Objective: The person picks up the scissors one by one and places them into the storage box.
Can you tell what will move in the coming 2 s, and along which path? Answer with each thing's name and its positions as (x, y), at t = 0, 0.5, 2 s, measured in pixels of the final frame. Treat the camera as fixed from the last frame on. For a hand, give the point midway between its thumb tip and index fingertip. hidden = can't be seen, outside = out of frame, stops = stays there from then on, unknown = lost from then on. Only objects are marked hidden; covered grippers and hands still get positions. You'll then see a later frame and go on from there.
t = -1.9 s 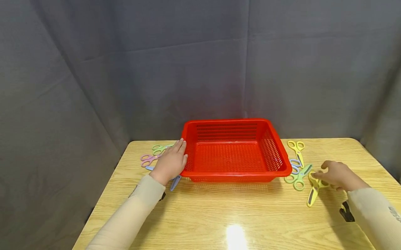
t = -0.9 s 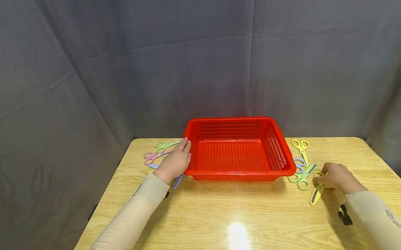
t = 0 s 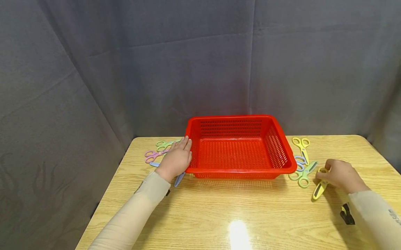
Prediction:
yellow craft scissors: (323, 183) (324, 174) (298, 140)
right hand: (316, 171) (317, 162) (291, 128)

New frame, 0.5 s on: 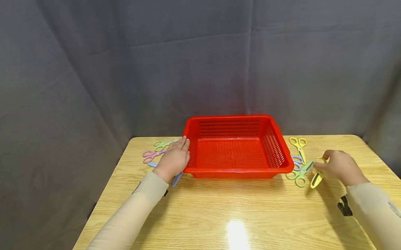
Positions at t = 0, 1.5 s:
yellow craft scissors: (320, 173) (295, 139)
right hand: (314, 161) (289, 128)

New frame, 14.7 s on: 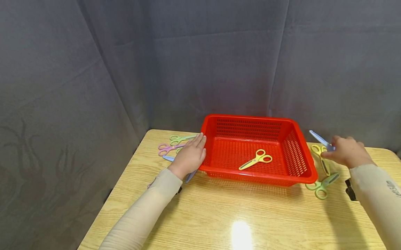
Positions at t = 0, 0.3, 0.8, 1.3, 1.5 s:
blue craft scissors: (326, 144) (327, 139) (319, 131) (302, 126) (295, 125)
right hand: (321, 150) (321, 145) (314, 138) (299, 132) (293, 132)

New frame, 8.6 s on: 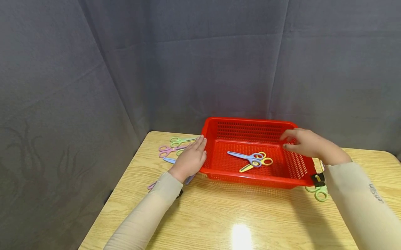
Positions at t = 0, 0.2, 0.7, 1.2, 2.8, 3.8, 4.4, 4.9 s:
green craft scissors: (321, 190) (321, 190) (321, 190) (321, 190) (321, 193) (327, 187) (331, 188) (331, 187)
right hand: (278, 144) (284, 143) (307, 141) (318, 155) (314, 184) (315, 190) (317, 189) (321, 186)

